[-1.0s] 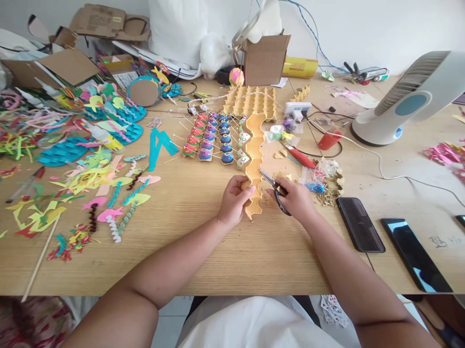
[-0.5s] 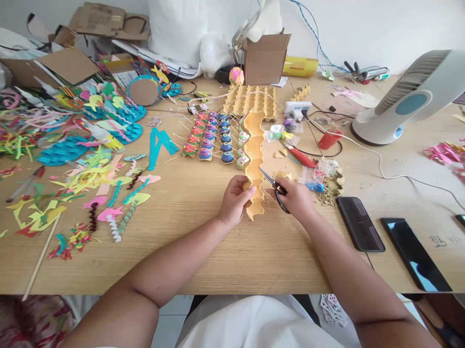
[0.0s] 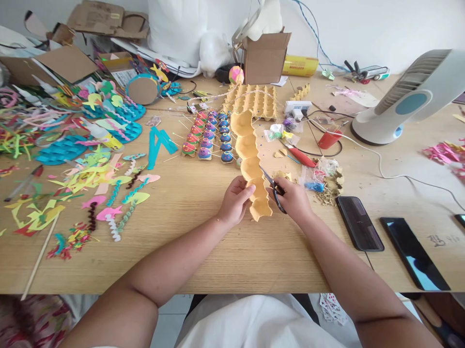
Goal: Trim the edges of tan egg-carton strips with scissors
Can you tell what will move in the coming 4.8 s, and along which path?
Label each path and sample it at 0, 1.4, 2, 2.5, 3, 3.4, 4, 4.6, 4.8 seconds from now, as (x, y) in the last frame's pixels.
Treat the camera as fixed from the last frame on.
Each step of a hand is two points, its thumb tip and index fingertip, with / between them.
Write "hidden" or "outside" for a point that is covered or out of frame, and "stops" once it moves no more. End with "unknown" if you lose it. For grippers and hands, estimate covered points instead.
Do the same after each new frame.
tan egg-carton strip: (251, 166) (252, 169) (253, 172) (251, 173) (251, 172) (253, 173) (255, 175) stops
left hand: (255, 185)/(252, 180) (257, 187)/(251, 184) (256, 186)/(256, 181) (255, 181)/(258, 184) (255, 181)/(257, 184) (257, 182)/(261, 185) (259, 184)/(263, 187) (255, 182)/(261, 190) (255, 182)/(262, 191)

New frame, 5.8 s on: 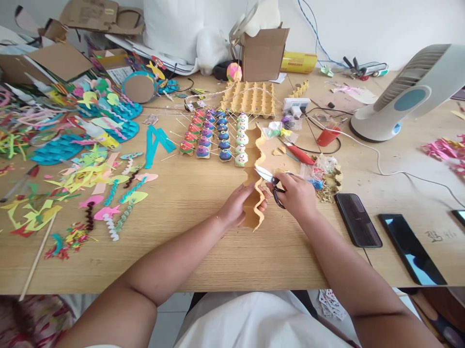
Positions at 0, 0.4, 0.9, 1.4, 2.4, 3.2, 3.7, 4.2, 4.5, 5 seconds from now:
tan egg-carton strip: (255, 177) (255, 177) (254, 175) (253, 175) (264, 180) (251, 180) stops
black-handled scissors: (273, 181) (274, 181) (274, 180) (275, 181) (287, 179) (280, 182) (276, 190) stops
left hand: (257, 181)/(263, 190) (257, 181)/(263, 190) (256, 180)/(260, 189) (255, 179)/(258, 187) (265, 192)/(267, 187) (248, 178)/(250, 176) (250, 179)/(248, 175) stops
right hand: (275, 185)/(273, 180) (273, 184)/(274, 180) (271, 183)/(274, 180) (269, 182)/(275, 183) (271, 179)/(276, 175) (265, 185)/(271, 185) (261, 190)/(273, 197) (261, 192)/(279, 199) (260, 192)/(276, 199) (257, 192)/(275, 200)

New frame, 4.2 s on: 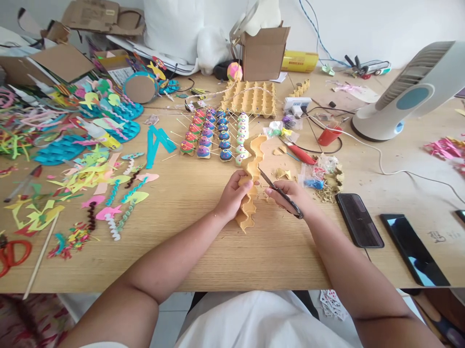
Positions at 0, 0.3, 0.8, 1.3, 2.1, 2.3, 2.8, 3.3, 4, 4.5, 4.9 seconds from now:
tan egg-carton strip: (251, 180) (250, 180) (250, 180) (249, 180) (243, 183) (243, 184) (239, 183) (248, 185) (254, 187) stops
left hand: (251, 180)/(249, 176) (251, 181)/(250, 176) (251, 181)/(248, 176) (251, 181)/(248, 176) (233, 170)/(250, 179) (233, 171)/(251, 179) (235, 167)/(249, 176) (242, 174)/(250, 183) (251, 183)/(250, 182) stops
right hand: (261, 192)/(279, 199) (260, 192)/(276, 199) (258, 192)/(276, 200) (256, 192)/(270, 200) (264, 188)/(271, 188) (262, 189)/(269, 192) (262, 188)/(269, 189) (262, 189)/(270, 192) stops

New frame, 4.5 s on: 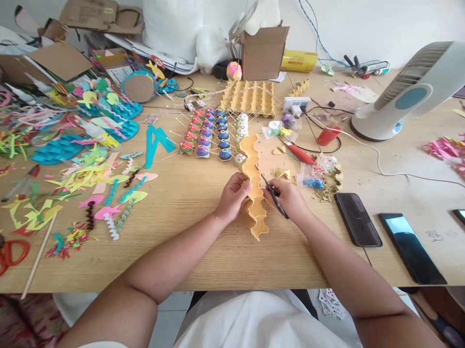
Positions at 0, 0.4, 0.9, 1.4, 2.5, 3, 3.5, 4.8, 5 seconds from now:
black-handled scissors: (272, 191) (272, 192) (272, 191) (273, 191) (275, 191) (282, 190) (281, 190) (269, 190) (270, 190)
right hand: (261, 191)/(268, 194) (260, 192)/(269, 195) (261, 194)/(266, 196) (259, 194)/(267, 197) (260, 196)/(268, 197) (270, 195)/(280, 197) (269, 194)/(278, 197) (263, 197)/(263, 193) (265, 197)/(264, 192)

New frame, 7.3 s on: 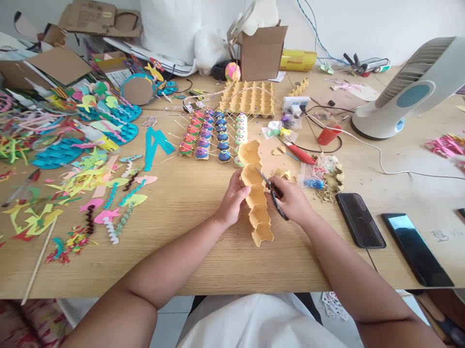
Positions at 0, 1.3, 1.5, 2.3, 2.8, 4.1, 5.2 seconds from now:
black-handled scissors: (271, 189) (269, 188) (269, 188) (269, 187) (269, 186) (270, 187) (281, 184)
left hand: (251, 185)/(249, 170) (246, 185)/(248, 171) (246, 184)/(248, 170) (246, 184)/(250, 170) (247, 184)/(251, 174) (249, 185)/(251, 175) (242, 177)/(250, 176)
right hand: (266, 194)/(267, 190) (264, 188)/(266, 188) (266, 189)/(266, 187) (267, 190)/(265, 188) (266, 189)/(265, 185) (268, 189)/(267, 189) (267, 181)/(273, 182)

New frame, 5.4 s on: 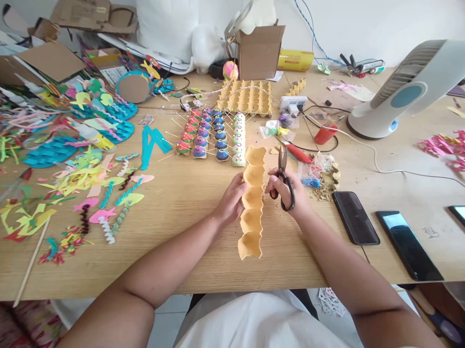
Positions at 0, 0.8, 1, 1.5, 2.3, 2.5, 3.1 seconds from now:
tan egg-carton strip: (253, 199) (239, 196) (229, 191) (237, 197) (244, 198) stops
black-handled scissors: (282, 177) (279, 181) (273, 180) (265, 184) (266, 181) (267, 180) (281, 176)
left hand: (249, 182)/(252, 176) (238, 173)/(247, 184) (232, 169)/(245, 180) (237, 175)/(249, 182) (241, 177)/(253, 186) stops
right hand: (269, 176)/(270, 177) (267, 180)/(272, 177) (262, 185)/(269, 178) (262, 193)/(261, 180) (266, 189)/(264, 179) (266, 188)/(263, 179) (273, 179)/(275, 175)

